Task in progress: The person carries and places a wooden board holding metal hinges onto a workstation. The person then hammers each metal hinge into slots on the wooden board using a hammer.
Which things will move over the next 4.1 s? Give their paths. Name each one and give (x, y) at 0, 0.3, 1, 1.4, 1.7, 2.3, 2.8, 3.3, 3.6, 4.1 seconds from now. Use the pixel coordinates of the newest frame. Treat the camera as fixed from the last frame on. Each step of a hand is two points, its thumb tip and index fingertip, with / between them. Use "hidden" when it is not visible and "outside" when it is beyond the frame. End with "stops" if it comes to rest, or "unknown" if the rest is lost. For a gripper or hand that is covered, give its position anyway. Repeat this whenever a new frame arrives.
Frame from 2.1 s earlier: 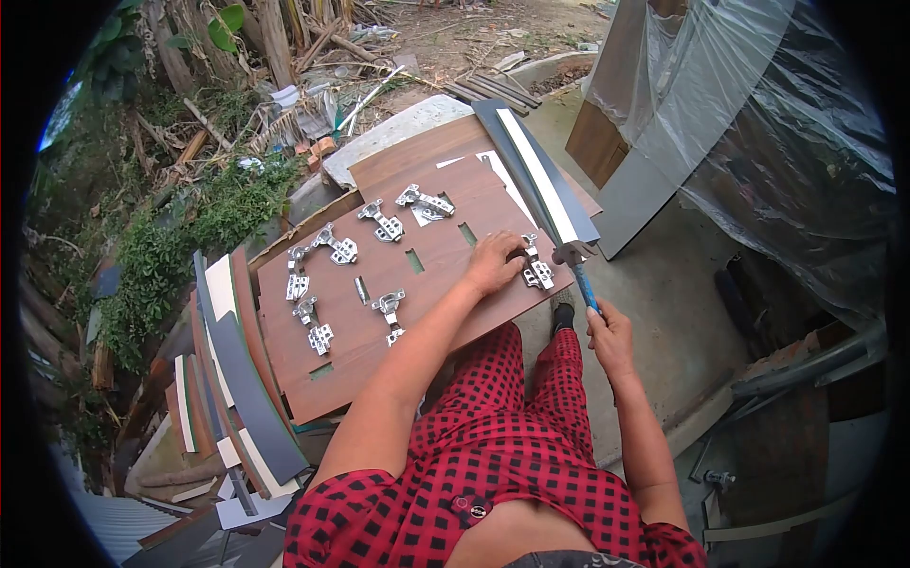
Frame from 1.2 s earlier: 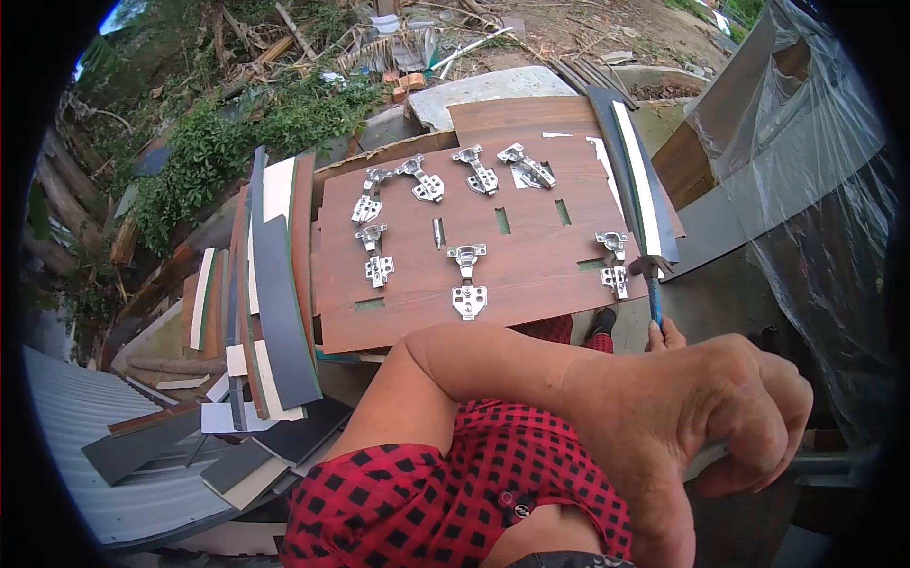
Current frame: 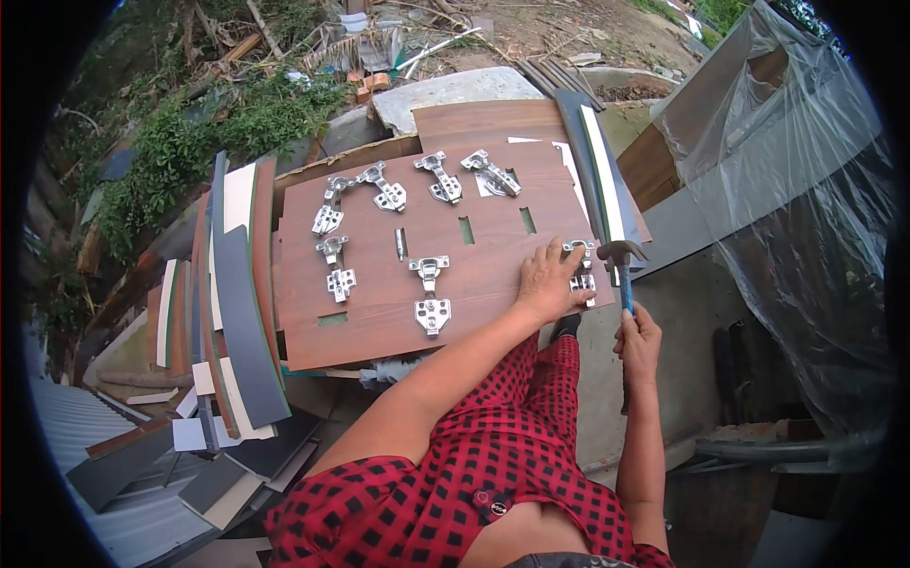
claw hammer with blue handle: (626, 291) (622, 293) (620, 291) (619, 295) (618, 294) (622, 293) (620, 192) (588, 183) (589, 192) (568, 219)
metal cabinet hinge: (492, 173) (492, 173) (492, 173) (489, 169) (504, 168) (534, 164) (536, 164) (538, 164) (531, 159) (531, 159)
left hand: (588, 297)/(580, 250) (592, 291)/(576, 251) (585, 276)/(575, 240) (518, 193)/(504, 171) (531, 197)/(518, 175) (557, 184)/(543, 155) (553, 191)/(538, 159) (551, 188)/(542, 156) (598, 216)/(602, 192) (711, 481)/(711, 481)
right hand: (624, 311)/(617, 306) (621, 314)/(616, 308) (620, 310)/(615, 307) (618, 312)/(613, 307) (619, 315)/(615, 311) (627, 311)/(622, 305) (624, 209)/(617, 213) (596, 200)/(594, 203) (593, 208)/(594, 208) (714, 350)/(706, 342)

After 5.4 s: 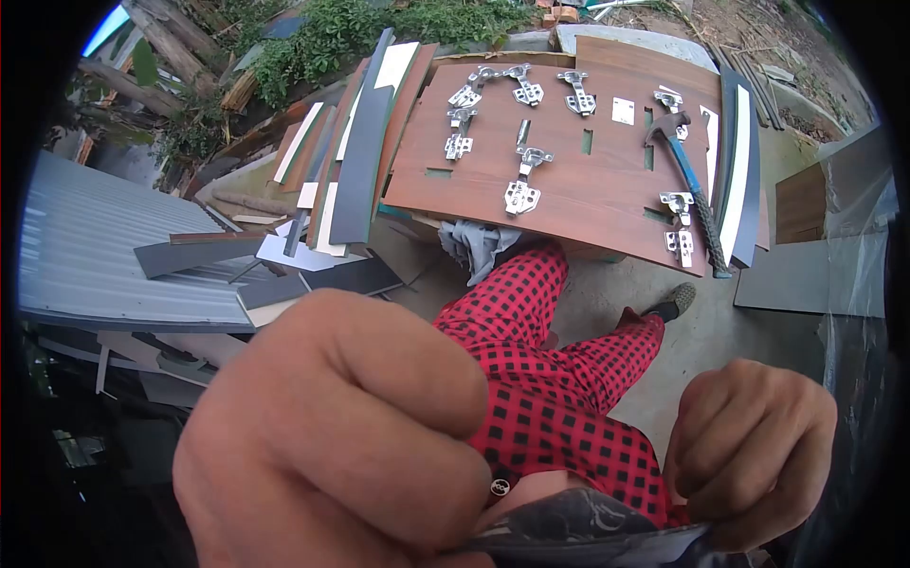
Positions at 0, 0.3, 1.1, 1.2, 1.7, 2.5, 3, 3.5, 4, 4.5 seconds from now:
left hand: outside outside (216, 511)/(225, 502) (200, 517)/(213, 505) (279, 533)/(290, 539) (408, 356)/(422, 328) (426, 303)/(434, 283) (416, 297)/(424, 280) (454, 298)/(466, 276) (468, 264)/(477, 236)
right hand: (725, 550)/(712, 546) outside outside/(273, 566) outside/(270, 560) outside (594, 349)/(589, 302) (435, 251)/(435, 229) (466, 239)/(471, 231) (686, 207)/(697, 186) (686, 185)/(696, 187)

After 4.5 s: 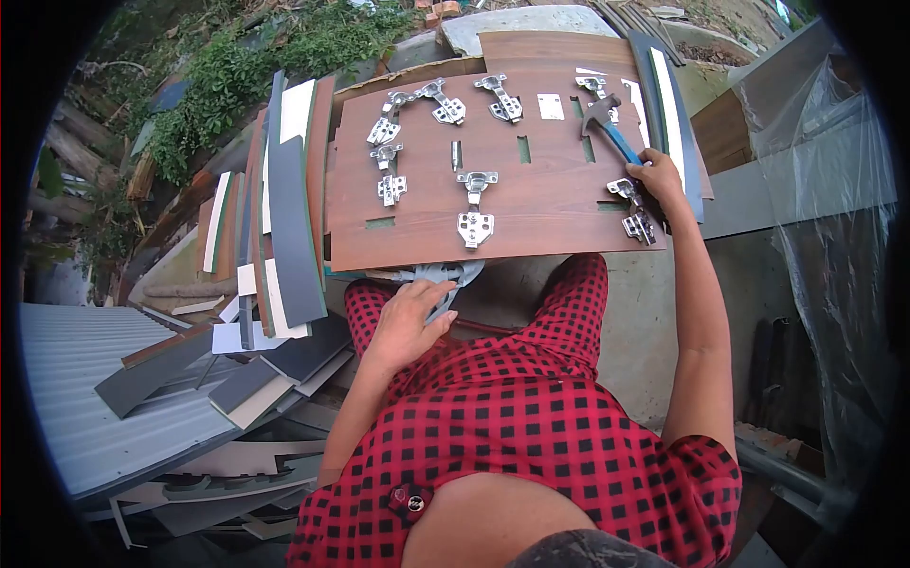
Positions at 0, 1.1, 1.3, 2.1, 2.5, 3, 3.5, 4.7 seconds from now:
claw hammer with blue handle: (623, 143) (602, 219) (584, 241) (575, 270) (575, 259) (568, 245) (564, 208) (524, 182)
metal cabinet hinge: (475, 209) (516, 208) stops
left hand: (452, 317)/(450, 285) (526, 208)/(505, 214) (524, 204)/(506, 210) (520, 199)/(508, 212) (518, 198)/(507, 210) (520, 198)/(506, 211) (519, 198)/(506, 211) (518, 198)/(502, 201)
right hand: (629, 166)/(638, 165) (604, 242)/(598, 229) (586, 263)/(579, 249) (580, 290)/(575, 279) (579, 281)/(575, 270) (573, 265)/(566, 258) (570, 229)/(563, 221) (530, 199)/(524, 196)

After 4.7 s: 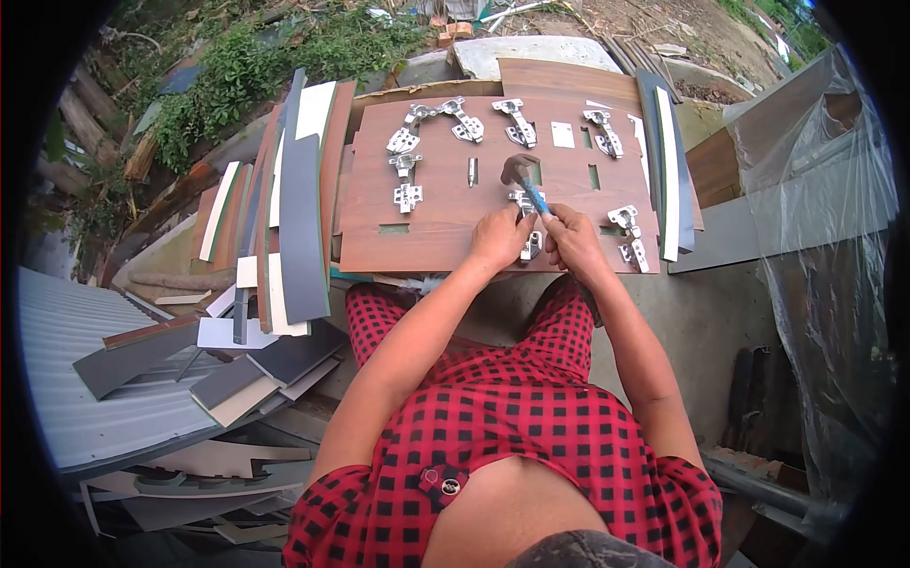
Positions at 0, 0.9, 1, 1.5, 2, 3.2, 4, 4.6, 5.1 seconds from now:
claw hammer with blue handle: (539, 202) (519, 251) (519, 250) (517, 258) (494, 245) (410, 209) (400, 178) (370, 194) (368, 231)
metal cabinet hinge: (407, 182) (407, 182) (407, 182) (392, 188) (375, 229) (369, 217) (367, 216) (369, 223) (369, 237)
left hand: (532, 217)/(516, 218) (423, 260)/(415, 248) (412, 228)/(396, 217) (396, 192)/(383, 192) (375, 235)/(364, 231) (373, 238)/(373, 228) (377, 239)/(376, 232) (379, 236)/(363, 231) (376, 266)/(355, 251)
right hand: (546, 217)/(538, 214) (528, 267)/(520, 262) (525, 268)/(519, 263) (524, 278)/(518, 269) (500, 265)/(497, 256) (416, 217)/(416, 210) (371, 221)/(374, 215) (374, 202)/(375, 195) (376, 236)/(373, 227)

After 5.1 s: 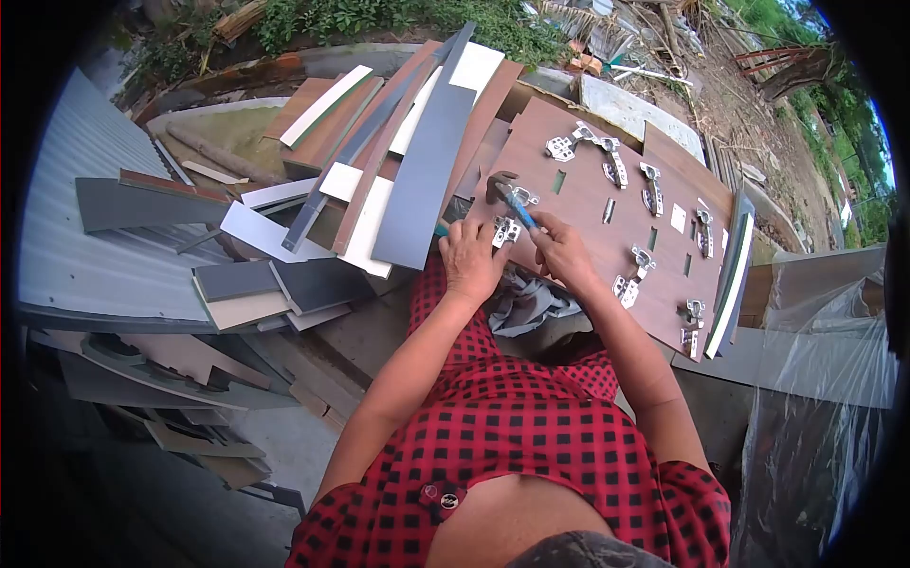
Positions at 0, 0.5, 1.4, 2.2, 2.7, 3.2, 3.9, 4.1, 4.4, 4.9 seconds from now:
claw hammer with blue handle: (523, 216) (523, 229) (553, 274) (584, 239) (572, 227) (559, 206) (554, 199) (571, 217) (585, 224) (570, 243)
left hand: (505, 249)/(494, 225) (500, 249)/(486, 233) (501, 249)/(490, 238) (521, 215)/(518, 192) stops
right hand: (533, 225)/(526, 214) (532, 244)/(525, 229) (557, 290)/(551, 283) (589, 256)/(579, 247) (578, 241)/(568, 239) (567, 220)/(559, 217) (559, 213)/(550, 212) (578, 232)/(568, 231) (587, 241)/(576, 238) (575, 258)/(566, 258)

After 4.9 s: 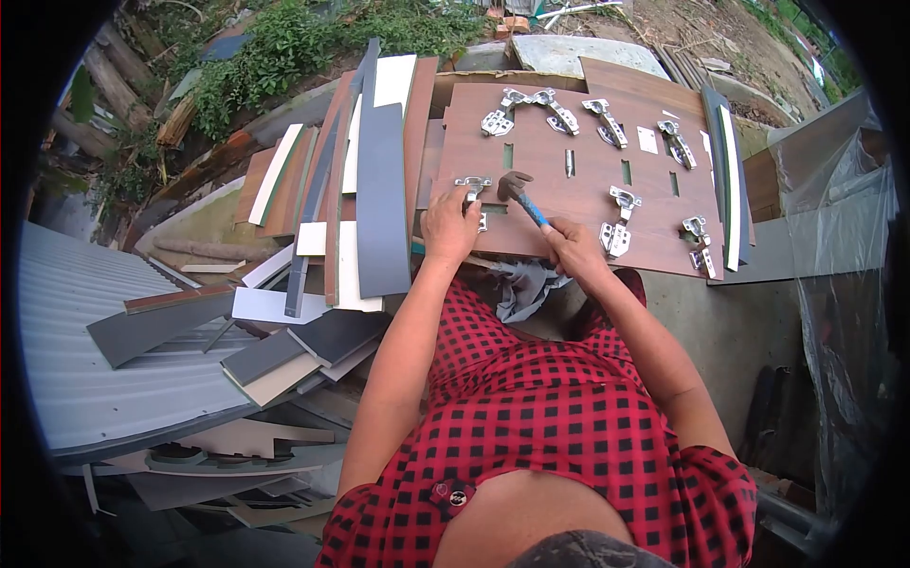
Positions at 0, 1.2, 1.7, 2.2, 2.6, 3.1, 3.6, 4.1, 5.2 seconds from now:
claw hammer with blue handle: (535, 213) (561, 210) (559, 207) (534, 125) (524, 109) (518, 115) (523, 135) (525, 152) (567, 211)
metal cabinet hinge: (502, 114) (504, 112) (481, 98) (479, 102) stops
left hand: (476, 207)/(466, 191) (494, 131)/(480, 121) (481, 118)/(467, 114) (481, 120)/(468, 116) (481, 123)/(469, 122) (481, 123)/(469, 120) (478, 122)/(467, 118) (481, 121)/(471, 120) (575, 135)/(569, 116)
right hand: (544, 227)/(539, 229) (562, 220)/(551, 228) (561, 219)/(550, 226) (541, 140)/(533, 133) (527, 120)/(525, 111) (526, 127)/(527, 116) (529, 150)/(527, 144) (534, 165)/(532, 159) (565, 230)/(566, 228)

